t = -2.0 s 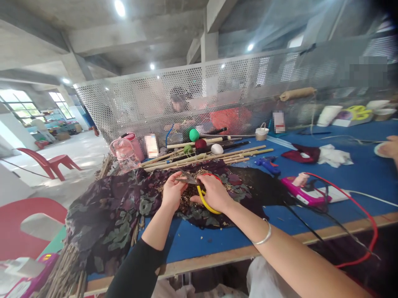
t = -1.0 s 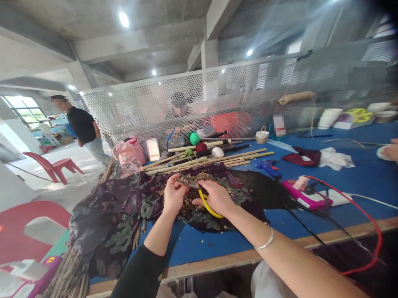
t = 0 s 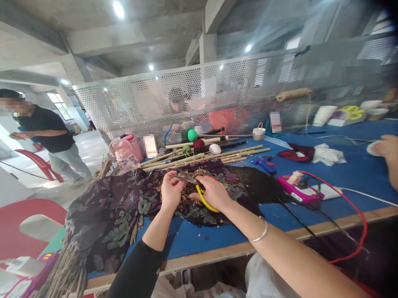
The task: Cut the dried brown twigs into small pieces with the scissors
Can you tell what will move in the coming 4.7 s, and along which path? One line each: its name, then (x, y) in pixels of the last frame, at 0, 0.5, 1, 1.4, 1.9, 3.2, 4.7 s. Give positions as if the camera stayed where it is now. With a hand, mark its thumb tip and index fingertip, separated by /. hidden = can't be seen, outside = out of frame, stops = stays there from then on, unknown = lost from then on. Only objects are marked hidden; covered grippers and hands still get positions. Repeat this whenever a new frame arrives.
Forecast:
scissors with yellow and red handles: (197, 184) (196, 184) (197, 185) (216, 165) (224, 158) (198, 182) (198, 182)
pile of dried brown twig pieces: (187, 196) (187, 196) (187, 196) (194, 188) (188, 189) stops
left hand: (185, 180)/(177, 173) (185, 181)/(176, 174) (183, 181)/(176, 174) (198, 182)/(201, 180) (229, 186)/(231, 188) (183, 174)/(175, 168) (185, 175)/(176, 177)
right hand: (191, 194)/(195, 180) (191, 195)/(196, 181) (192, 193)/(197, 183) (212, 163)/(215, 172) (219, 159)/(226, 167) (194, 195)/(196, 179) (194, 190)/(197, 182)

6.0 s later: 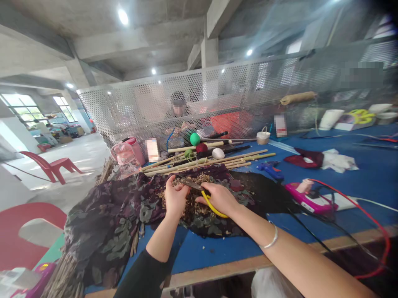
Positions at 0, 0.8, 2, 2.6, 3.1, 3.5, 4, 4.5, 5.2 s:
scissors with yellow and red handles: (201, 190) (202, 189) (202, 188) (202, 190) (202, 189) (201, 188) (201, 189) (202, 189) (214, 181)
left hand: (189, 184)/(176, 176) (190, 183)/(191, 185) (190, 182)/(190, 185) (190, 184)/(192, 187) (191, 183)/(192, 188) (191, 182)/(191, 186) (191, 182)/(191, 186) (190, 185)/(192, 188) (186, 187)/(186, 182)
right hand: (197, 197)/(201, 189) (198, 195)/(200, 188) (196, 200)/(201, 185) (196, 199)/(201, 187) (196, 197)/(200, 187) (195, 200)/(199, 185) (196, 198)/(200, 185) (198, 195)/(200, 187) (209, 191)/(207, 181)

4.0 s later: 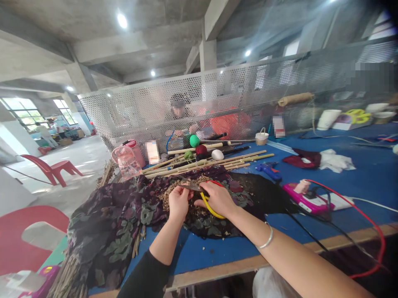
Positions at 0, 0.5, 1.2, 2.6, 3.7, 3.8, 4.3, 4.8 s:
scissors with yellow and red handles: (201, 191) (202, 192) (214, 184) (220, 175) (220, 174) (219, 175) (219, 175) (215, 179)
pile of dried brown twig pieces: (192, 199) (192, 199) (198, 197) (199, 198) (199, 198) (199, 198) (194, 197) (200, 197)
left hand: (191, 185)/(191, 188) (190, 187)/(192, 191) (186, 190)/(186, 184) (205, 183)/(207, 182) unknown
right hand: (196, 201)/(199, 188) (198, 197)/(200, 189) (209, 193)/(207, 183) (220, 182)/(217, 174) (216, 178)/(217, 173) (215, 179)/(216, 173) (215, 179)/(216, 174) (211, 183)/(212, 178)

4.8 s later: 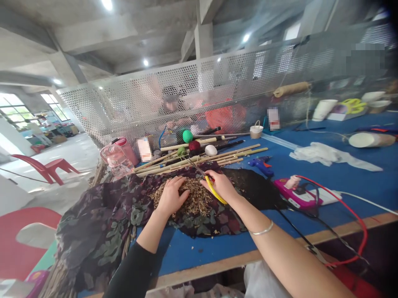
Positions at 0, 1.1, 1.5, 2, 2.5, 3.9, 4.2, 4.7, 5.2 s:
scissors with yellow and red handles: (206, 176) (209, 184) (207, 199) (198, 198) (199, 195) (195, 193) (195, 190) (196, 192) (195, 194)
pile of dried brown twig pieces: (189, 197) (184, 197) (177, 196) stops
left hand: (185, 190)/(187, 179) (183, 193)/(176, 179) (177, 193)/(180, 187) (176, 198)/(185, 192) (177, 199)/(188, 194) (175, 184)/(177, 187) (182, 185)/(183, 186) (182, 187)/(184, 189) (182, 188)/(183, 185)
right hand: (202, 181)/(203, 176) (202, 184)/(211, 196) (197, 186)/(205, 211) (187, 195)/(202, 209) (186, 189)/(199, 205) (187, 197)/(200, 204) (188, 193)/(200, 200) (189, 196)/(200, 204) (189, 198)/(199, 207)

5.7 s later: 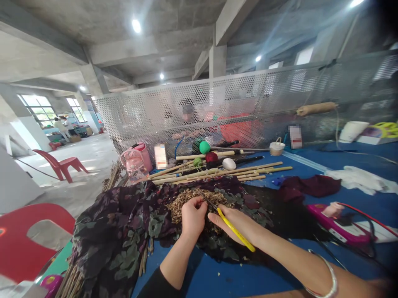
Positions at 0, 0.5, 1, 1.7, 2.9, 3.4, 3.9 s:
scissors with yellow and red handles: (218, 209) (217, 211) (218, 209) (215, 208) (220, 211) (230, 207) (232, 214)
right hand: (210, 214)/(219, 221) (209, 215)/(217, 221) (212, 212)/(222, 221) (210, 220)/(214, 203) (212, 216)/(225, 223) (224, 212)/(245, 220) (232, 235)/(243, 221)

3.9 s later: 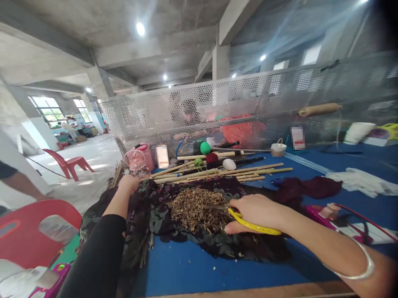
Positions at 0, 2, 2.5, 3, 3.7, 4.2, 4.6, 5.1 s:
scissors with yellow and red handles: (228, 212) (261, 90) (225, 149) (240, 172) (238, 181) (238, 186) (232, 188) (215, 204)
dark red cloth: (307, 189) (218, 130) (196, 158) (192, 163) (188, 168) stops
right hand: (227, 231)/(239, 219) (226, 109)/(237, 97) (213, 155)/(220, 151) (230, 177)/(234, 173) (229, 186)/(230, 187) (228, 189)/(230, 191) (224, 194)/(224, 192) (210, 215)/(213, 199)

